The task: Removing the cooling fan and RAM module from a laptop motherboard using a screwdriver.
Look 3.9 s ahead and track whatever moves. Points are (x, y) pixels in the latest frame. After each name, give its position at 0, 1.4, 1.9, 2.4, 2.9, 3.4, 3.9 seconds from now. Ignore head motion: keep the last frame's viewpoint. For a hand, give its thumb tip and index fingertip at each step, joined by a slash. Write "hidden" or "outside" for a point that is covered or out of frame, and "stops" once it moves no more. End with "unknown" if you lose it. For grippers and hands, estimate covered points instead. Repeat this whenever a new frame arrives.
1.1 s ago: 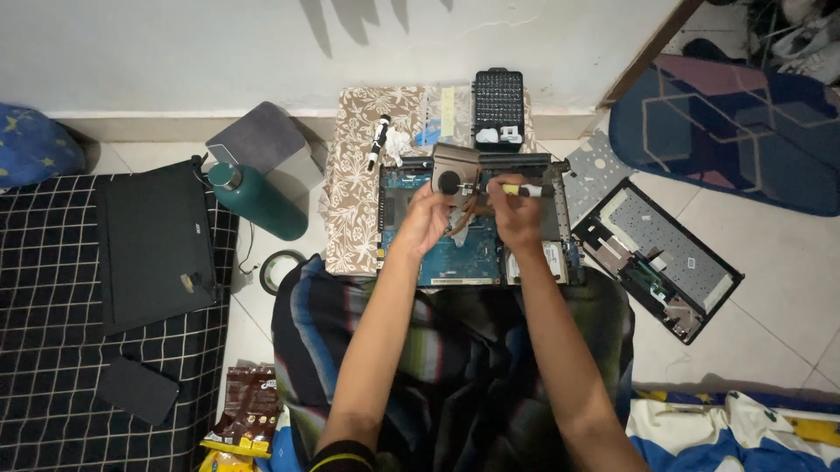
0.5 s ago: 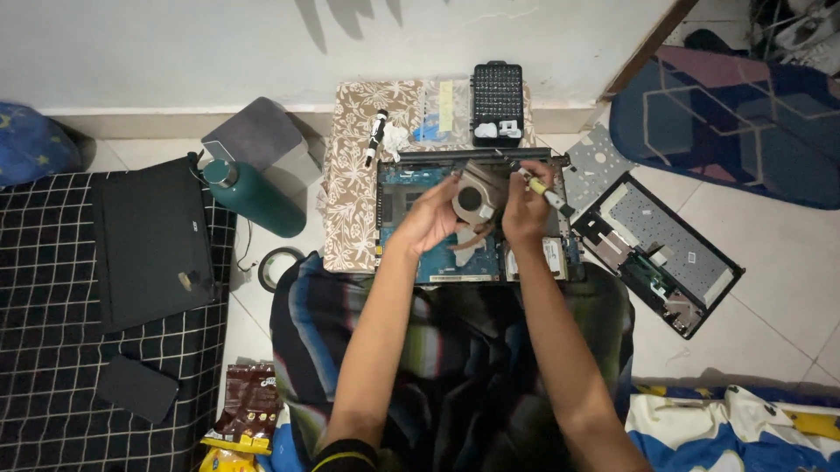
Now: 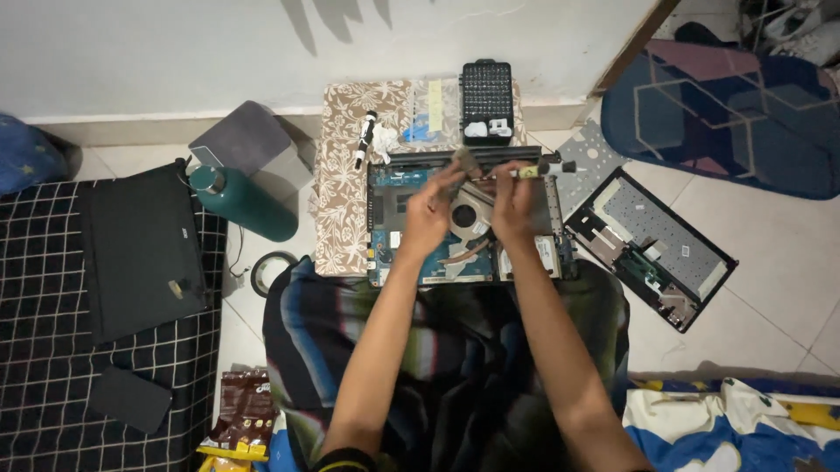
yellow-handled screwdriver: (538, 170) (479, 177) (471, 180) (444, 159) stops
left hand: (445, 193)/(466, 172) (448, 186)/(456, 174) (455, 189)/(463, 170) (447, 181)/(445, 168) stops
right hand: (503, 171)/(498, 172) (462, 185)/(460, 185) (455, 189)/(457, 189) (448, 193)/(449, 180) stops

